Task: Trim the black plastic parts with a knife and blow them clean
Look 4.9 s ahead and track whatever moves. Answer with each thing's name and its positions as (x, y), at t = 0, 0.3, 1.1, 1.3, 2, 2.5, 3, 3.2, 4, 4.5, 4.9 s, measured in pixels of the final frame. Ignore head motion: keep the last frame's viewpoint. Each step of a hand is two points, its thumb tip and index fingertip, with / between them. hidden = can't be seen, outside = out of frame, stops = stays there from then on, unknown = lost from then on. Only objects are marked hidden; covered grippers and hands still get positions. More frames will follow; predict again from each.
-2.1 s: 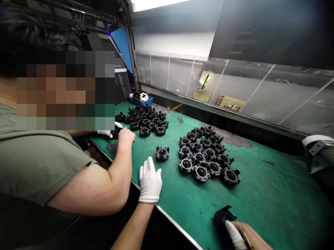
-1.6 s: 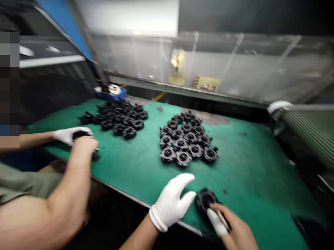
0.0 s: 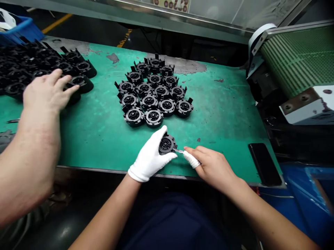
black round plastic part: (167, 144) (167, 145) (167, 148) (167, 148) (160, 159) (161, 157) (163, 156) (163, 156) (162, 156) (157, 154) (159, 154)
slim trimming knife: (182, 152) (182, 150) (182, 144) (182, 144) (182, 152) (174, 155) (175, 156) (175, 156) (175, 156) (170, 157) (170, 151)
left hand: (176, 156)/(166, 128) (174, 152)/(166, 129) (179, 155)/(164, 132) (178, 155)/(164, 133) (170, 170)/(157, 139) (171, 165)/(160, 140) (177, 165)/(160, 141) (177, 165)/(161, 141) (178, 166)/(161, 142) (168, 175)/(155, 136) (173, 163)/(156, 138)
right hand: (194, 158)/(185, 149) (197, 152)/(189, 144) (190, 146)/(184, 141) (190, 144)/(183, 141) (196, 159)/(182, 152) (186, 157)/(176, 152) (191, 159)/(179, 151) (190, 158)/(178, 151) (188, 163)/(180, 154) (180, 159)/(173, 155) (183, 156)/(174, 149)

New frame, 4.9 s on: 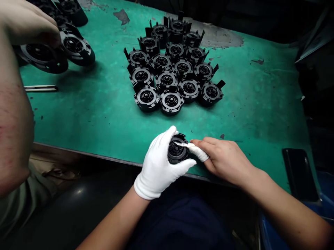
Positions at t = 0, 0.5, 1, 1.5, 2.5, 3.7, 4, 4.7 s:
slim trimming knife: (187, 145) (188, 150) (189, 153) (190, 155) (197, 141) (198, 149) (193, 152) (187, 127)
left hand: (193, 162)/(175, 128) (194, 164)/(175, 130) (194, 164)/(174, 129) (194, 165)/(176, 130) (194, 165)/(177, 131) (193, 163)/(178, 131) (193, 163)/(179, 131) (186, 186)/(163, 155)
right hand: (204, 153)/(192, 143) (207, 155)/(194, 147) (203, 163)/(196, 162) (207, 165)/(199, 166) (210, 148)/(202, 146) (213, 152)/(203, 151) (211, 161)/(198, 155) (197, 143)/(186, 133)

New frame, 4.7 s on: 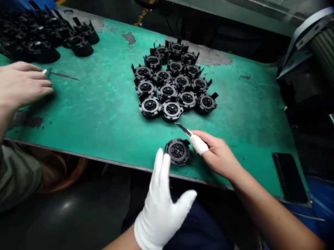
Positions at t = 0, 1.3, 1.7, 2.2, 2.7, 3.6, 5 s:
slim trimming knife: (187, 132) (187, 149) (194, 152) (191, 165) (187, 153) (193, 155) (196, 157)
left hand: (187, 186)/(166, 156) (185, 169)/(173, 152) (189, 173)/(170, 139) (190, 167)/(176, 138) (192, 165)/(177, 144) (193, 164)/(177, 151) (183, 162)/(182, 146)
right hand: (196, 146)/(186, 137) (192, 156)/(186, 153) (205, 160)/(194, 154) (206, 176)/(192, 167) (198, 160)/(191, 152) (203, 162)/(195, 153) (207, 160)/(199, 154)

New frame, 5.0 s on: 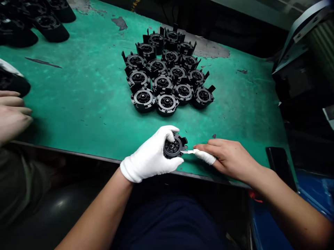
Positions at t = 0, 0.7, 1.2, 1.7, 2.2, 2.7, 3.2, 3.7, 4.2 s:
black round plastic part: (173, 146) (176, 149) (174, 151) (174, 151) (174, 151) (161, 143) stops
slim trimming knife: (190, 152) (198, 147) (185, 161) (186, 158) (187, 160) (183, 147) (175, 139) (173, 141) (175, 142)
left hand: (178, 158)/(176, 141) (186, 162)/(177, 142) (189, 165)/(173, 134) (190, 165)/(174, 135) (185, 162)/(174, 130) (173, 155)/(155, 124) (168, 149)/(155, 126) (170, 148)/(156, 127) (170, 147)/(157, 127)
right hand: (202, 155)/(194, 149) (209, 155)/(199, 150) (202, 175)/(186, 162) (203, 169)/(187, 156) (208, 171)/(187, 161) (195, 152)/(185, 146) (190, 144)/(179, 136) (187, 147)/(178, 139) (184, 148)/(179, 141)

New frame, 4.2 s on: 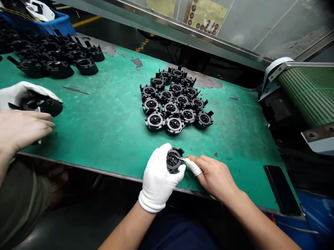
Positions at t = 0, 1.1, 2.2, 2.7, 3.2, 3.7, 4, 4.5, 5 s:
slim trimming knife: (184, 159) (190, 167) (184, 168) (187, 167) (175, 199) (183, 196) (211, 182) (206, 164) (187, 162)
left hand: (181, 163)/(170, 145) (177, 172)/(173, 146) (182, 176)/(180, 147) (183, 176)/(179, 149) (177, 169)/(164, 148) (180, 168)/(165, 149) (182, 168)/(167, 148) (164, 157)/(159, 136) (182, 163)/(167, 141)
right hand: (192, 165)/(187, 158) (205, 177)/(192, 169) (203, 175)/(185, 166) (196, 175)/(191, 179) (177, 210)/(176, 213) (185, 188)/(178, 206) (213, 173)/(206, 186) (212, 175)/(201, 162) (202, 167)/(189, 159)

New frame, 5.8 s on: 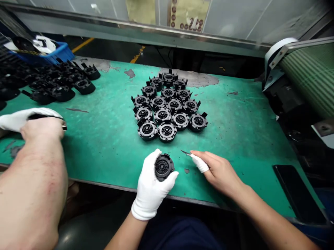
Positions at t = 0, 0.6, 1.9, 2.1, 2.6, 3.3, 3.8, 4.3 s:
black round plastic part: (164, 167) (177, 213) (179, 210) (172, 199) (176, 195) (176, 196) (178, 213) (172, 208)
slim trimming knife: (190, 155) (196, 212) (201, 227) (191, 209) (185, 201) (182, 197) (193, 211) (191, 204)
left hand: (174, 172)/(158, 152) (176, 213)/(172, 191) (187, 206)/(179, 206) (175, 199)/(171, 181) (171, 200)/(172, 188) (172, 205)/(172, 190) (173, 208)/(171, 194) (178, 212)/(167, 185)
right hand: (200, 163)/(190, 154) (184, 223)/(178, 205) (182, 238)/(183, 211) (176, 214)/(173, 203) (191, 207)/(179, 216) (188, 202)/(182, 216) (188, 215)/(183, 200) (193, 211)/(177, 219)

